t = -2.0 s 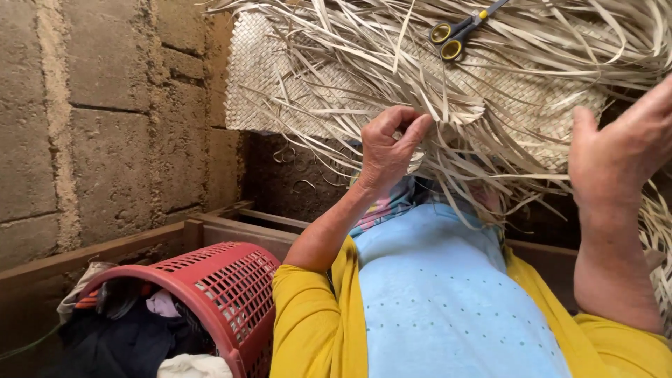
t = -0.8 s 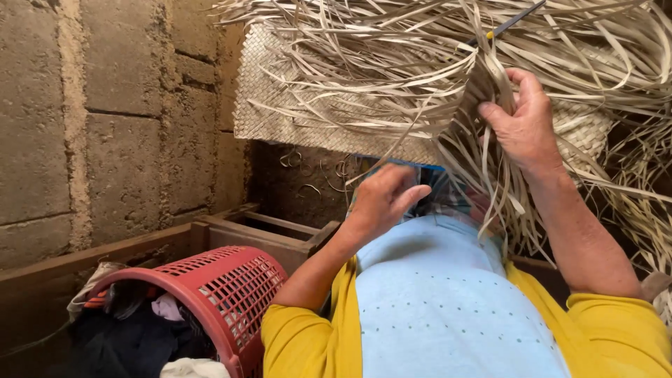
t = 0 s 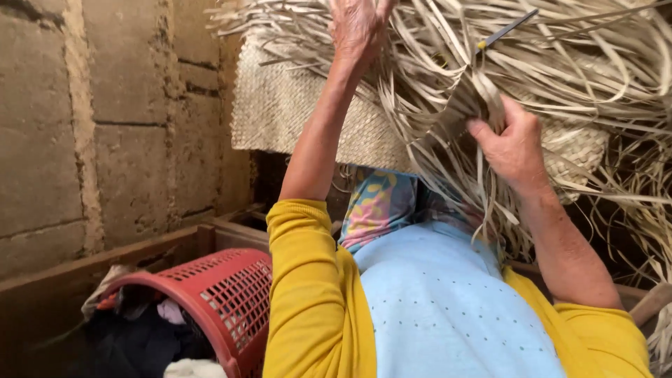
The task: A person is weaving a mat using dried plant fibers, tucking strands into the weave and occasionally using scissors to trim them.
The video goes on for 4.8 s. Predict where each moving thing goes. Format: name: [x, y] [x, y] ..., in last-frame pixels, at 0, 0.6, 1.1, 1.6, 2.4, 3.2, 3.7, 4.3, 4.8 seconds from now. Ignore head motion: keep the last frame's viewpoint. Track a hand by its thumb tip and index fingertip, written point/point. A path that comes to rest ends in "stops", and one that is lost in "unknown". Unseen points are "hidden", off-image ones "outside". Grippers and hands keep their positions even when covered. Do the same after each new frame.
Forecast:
partly woven mat with loose fiber strands: [457, 105] [457, 110] [441, 118] [443, 110] [447, 131] [443, 138] [440, 133] [434, 132] [432, 129]
left hand: outside [395, 157]/[399, 148] [403, 149]/[396, 159] [396, 144]/[394, 150] [381, 164]/[387, 157] [382, 154]/[390, 146] [403, 152]/[391, 148] [392, 155]/[384, 155] [391, 156]/[390, 157]
right hand: [467, 120]/[472, 107] [468, 115]/[482, 128] [454, 130]/[463, 130] [470, 155]/[499, 101] [507, 222]/[503, 224] [427, 168]/[428, 162] [422, 172]/[430, 180] [403, 174]/[402, 175] [409, 162]/[399, 144]

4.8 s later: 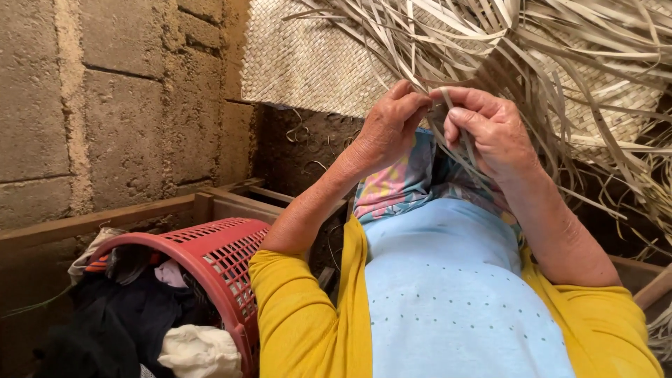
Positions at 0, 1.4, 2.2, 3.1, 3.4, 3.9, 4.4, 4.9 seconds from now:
left hand: [428, 106]/[428, 107] [422, 95]/[423, 94] [432, 89]/[429, 96] [437, 92]/[432, 99] [441, 101]/[436, 104] [443, 105]/[441, 107] [437, 101]/[437, 98] [442, 101]/[436, 103]
right hand: [450, 113]/[438, 93] [435, 122]/[431, 118] [446, 115]/[446, 118] [574, 111]/[578, 127] [451, 90]/[451, 83] [455, 88]/[459, 91] [443, 95]/[445, 96] [385, 143]/[381, 142]

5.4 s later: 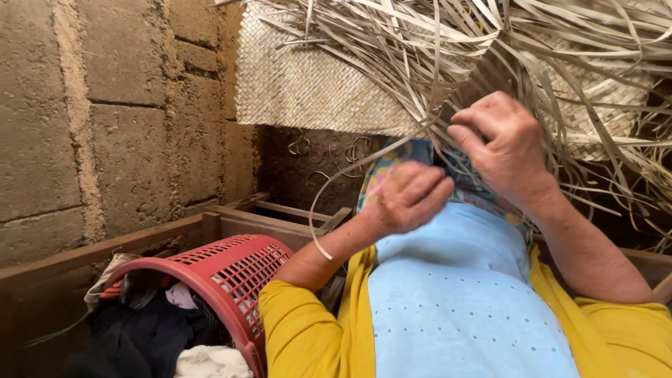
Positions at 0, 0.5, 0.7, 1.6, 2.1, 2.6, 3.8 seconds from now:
partly woven mat with loose fiber strands: [478, 84] [465, 85] [461, 86] [459, 70] [466, 69] [466, 75] [470, 85]
left hand: [446, 184]/[447, 181] [413, 116]/[408, 111] [415, 118]/[411, 109] [414, 102]/[420, 99] [420, 99]/[424, 98] [422, 108]/[422, 108] [429, 119]/[430, 115]
right hand: [451, 123]/[455, 118] [427, 134]/[433, 133] [423, 137]/[429, 134] [417, 94]/[422, 90] [420, 114]/[422, 113] [436, 122]/[438, 117] [440, 129]/[438, 132]

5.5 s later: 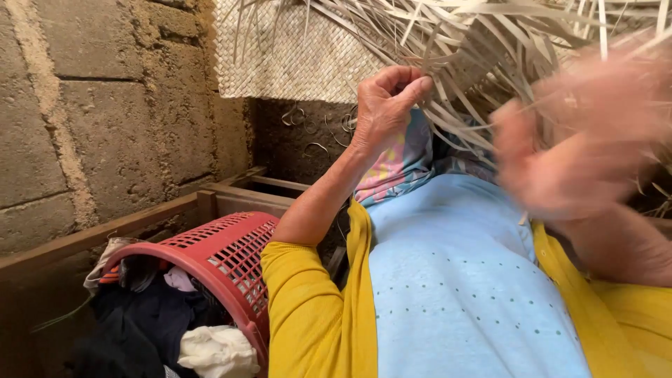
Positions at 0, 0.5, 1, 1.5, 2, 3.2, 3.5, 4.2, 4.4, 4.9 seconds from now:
partly woven mat with loose fiber strands: [467, 58] [465, 50] [465, 47] [471, 49] [478, 47] [460, 45] [465, 42] [469, 49] stops
left hand: [430, 83]/[428, 84] [426, 83]/[423, 81] [434, 73]/[426, 81] [396, 81]/[396, 100] [432, 75]/[418, 64] [412, 81]/[415, 86] [415, 81]/[417, 81] [427, 85]/[425, 82] [425, 84]/[426, 83] [422, 79]/[420, 87]
right hand: [467, 135]/[464, 119] [435, 88]/[424, 72] [424, 102]/[435, 111] [493, 62]/[489, 46] [436, 116]/[441, 107] [445, 88]/[426, 69] [428, 64]/[426, 59] [443, 106]/[445, 104] [439, 102]/[449, 108] [448, 94]/[435, 83]

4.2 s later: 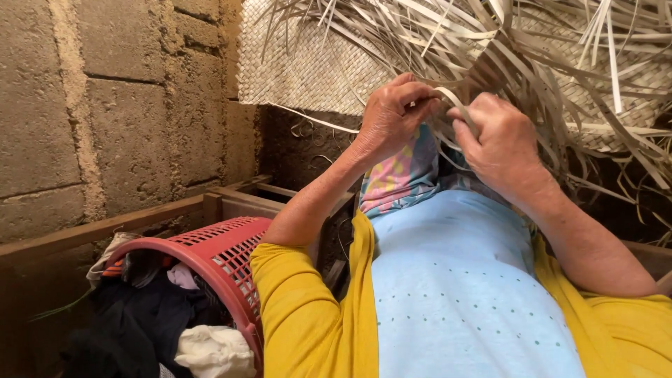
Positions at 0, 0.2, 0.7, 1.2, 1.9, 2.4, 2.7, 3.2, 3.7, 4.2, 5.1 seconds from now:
partly woven mat with loose fiber strands: [478, 73] [479, 74] [481, 74] [481, 72] [486, 78] [480, 81] [481, 79] [486, 75] stops
left hand: [437, 104]/[436, 102] [435, 103]/[436, 103] [433, 99]/[431, 106] [432, 105]/[431, 105] [445, 98]/[436, 95] [408, 63]/[408, 71] [430, 100]/[431, 99] [431, 90]/[433, 99] [419, 118]/[415, 115] [436, 130]/[441, 120] [445, 122]/[433, 118]
right hand: [452, 125]/[454, 123] [447, 121]/[457, 127] [457, 114]/[446, 103] unknown

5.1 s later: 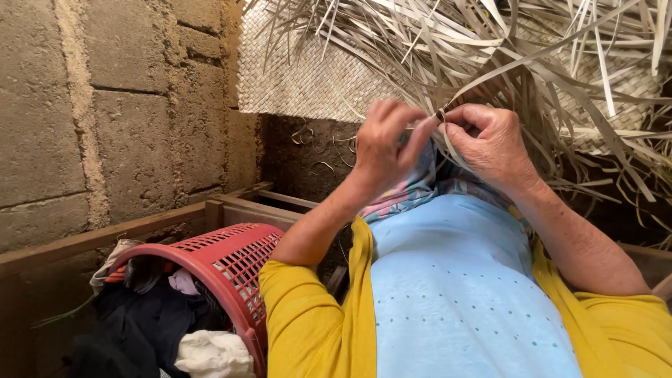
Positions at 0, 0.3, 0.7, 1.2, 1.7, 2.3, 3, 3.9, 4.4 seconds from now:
partly woven mat with loose fiber strands: [480, 82] [478, 81] [477, 81] [476, 88] [472, 82] [480, 84] [468, 74] [477, 83] [478, 84]
left hand: [438, 129]/[426, 125] [445, 93]/[429, 113] [434, 109]/[434, 113] [432, 110]/[431, 117] [424, 138]/[423, 142] [430, 153]/[418, 160] [435, 109]/[425, 104] [443, 93]/[429, 115] [444, 173]/[431, 191]
right hand: [444, 128]/[439, 122] [444, 117]/[445, 119] [445, 113]/[448, 118] [469, 156]/[480, 141] [451, 117]/[455, 115] [449, 121]/[450, 124] [439, 111]/[433, 94] [520, 126]/[501, 88] [447, 125]/[449, 126]

